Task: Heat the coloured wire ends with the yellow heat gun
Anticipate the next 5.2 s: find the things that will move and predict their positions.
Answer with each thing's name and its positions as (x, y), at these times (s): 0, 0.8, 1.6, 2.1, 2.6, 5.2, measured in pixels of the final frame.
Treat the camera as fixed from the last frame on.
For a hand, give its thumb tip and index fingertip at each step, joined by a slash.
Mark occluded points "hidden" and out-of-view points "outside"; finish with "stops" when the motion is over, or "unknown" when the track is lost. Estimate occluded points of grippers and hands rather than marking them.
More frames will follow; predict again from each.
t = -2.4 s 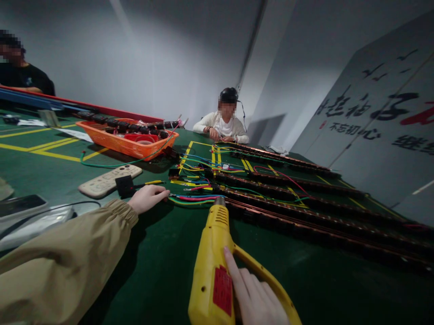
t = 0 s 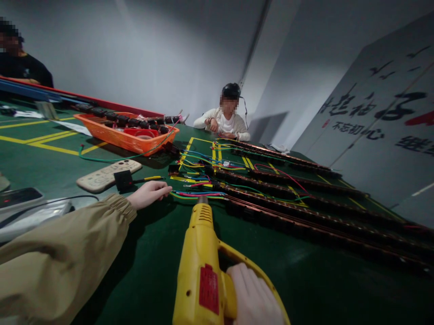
yellow heat gun: (203, 271) (182, 272) (185, 273) (187, 273) (170, 269) hidden
left hand: (175, 188)/(166, 197) (173, 191)/(161, 198) (172, 195)/(175, 190) (177, 194)/(178, 194) (176, 190)/(176, 191) (179, 192)/(180, 192)
right hand: (241, 292)/(229, 271) (218, 281)/(217, 274) unknown

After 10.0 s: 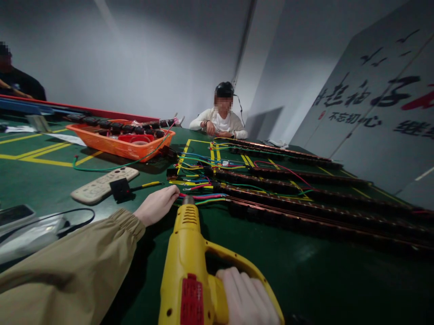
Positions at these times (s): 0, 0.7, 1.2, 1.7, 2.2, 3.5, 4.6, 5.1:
yellow heat gun: (189, 273) (210, 270) (232, 272) (192, 276) (182, 279) (210, 271) (174, 269) (174, 269)
right hand: (216, 304)/(219, 276) (243, 280)/(238, 270) (263, 285)/(256, 277) (223, 297)/(224, 278) (222, 293)/(217, 286) (248, 299)/(233, 276) (213, 295)/(204, 268) outside/(201, 258)

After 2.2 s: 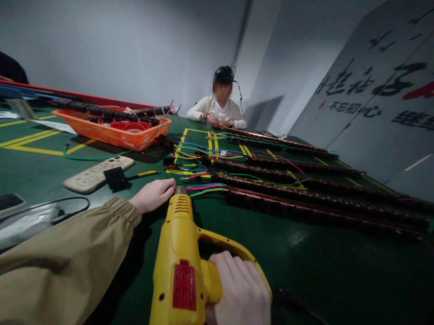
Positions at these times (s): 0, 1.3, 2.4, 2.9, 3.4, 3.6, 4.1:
yellow heat gun: (180, 262) (208, 254) (173, 253) (173, 252) (198, 254) (217, 250) (211, 253)
right hand: (220, 273)/(214, 268) (244, 278)/(230, 258) (210, 275)/(202, 251) (180, 307)/(200, 243) (206, 314)/(224, 251) (224, 306)/(241, 250) (220, 308)/(235, 251)

